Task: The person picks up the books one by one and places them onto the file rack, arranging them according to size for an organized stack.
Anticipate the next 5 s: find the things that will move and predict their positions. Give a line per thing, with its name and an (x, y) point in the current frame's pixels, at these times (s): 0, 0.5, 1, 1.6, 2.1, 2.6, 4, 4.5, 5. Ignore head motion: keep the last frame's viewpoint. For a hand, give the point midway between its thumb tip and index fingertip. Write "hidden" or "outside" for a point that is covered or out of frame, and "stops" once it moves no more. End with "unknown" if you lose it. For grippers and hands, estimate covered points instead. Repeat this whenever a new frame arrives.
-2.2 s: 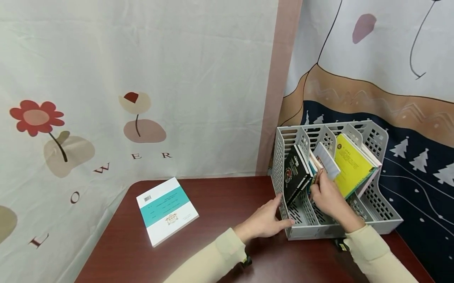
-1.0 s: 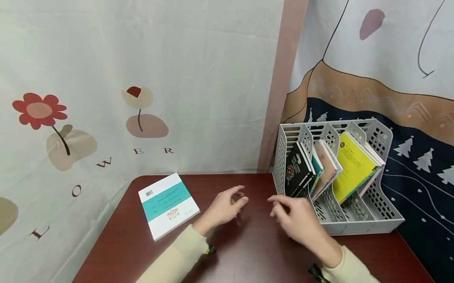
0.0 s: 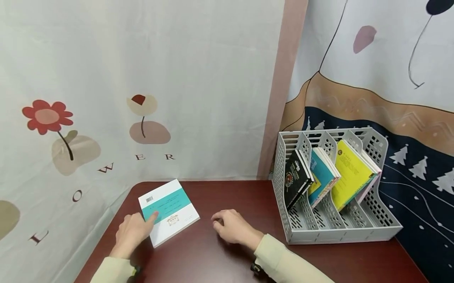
white book with a teal band: (168, 211) (170, 211) (175, 207) (184, 193) (217, 179) (248, 180) (246, 203) (253, 182) (248, 177)
left hand: (143, 217) (151, 223) (152, 214) (160, 194) (192, 180) (224, 179) (227, 191) (215, 178) (220, 179)
right hand: (206, 222) (199, 222) (199, 225) (220, 213) (236, 190) (253, 179) (256, 187) (266, 176) (260, 178)

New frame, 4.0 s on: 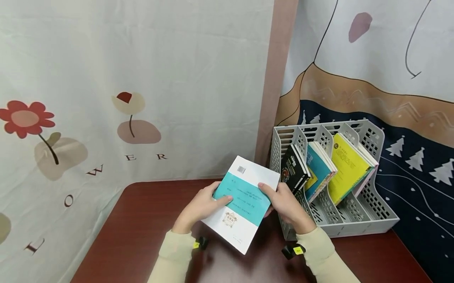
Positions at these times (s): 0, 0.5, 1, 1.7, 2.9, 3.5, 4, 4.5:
white book with a teal band: (241, 204) (248, 182) (242, 176) (232, 181) (240, 199) (242, 172) (235, 176) (237, 183)
left hand: (222, 190) (210, 177) (214, 178) (201, 173) (207, 177) (220, 171) (217, 173) (218, 177)
right hand: (251, 185) (262, 174) (256, 175) (263, 173) (253, 186) (258, 174) (247, 182) (252, 182)

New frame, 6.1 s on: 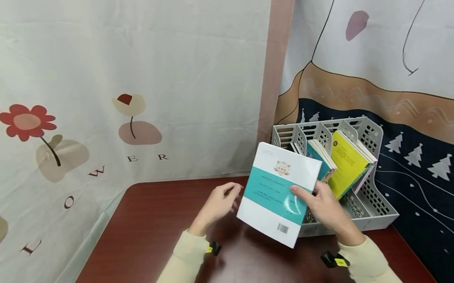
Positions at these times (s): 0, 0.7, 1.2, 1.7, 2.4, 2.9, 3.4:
white book with a teal band: (279, 194) (367, 203) (416, 200) (406, 175) (379, 163) (370, 160) hidden
left hand: (237, 189) (279, 198) (278, 200) stops
right hand: (286, 184) (374, 196) (429, 185) (413, 172) (380, 163) (363, 170) unknown

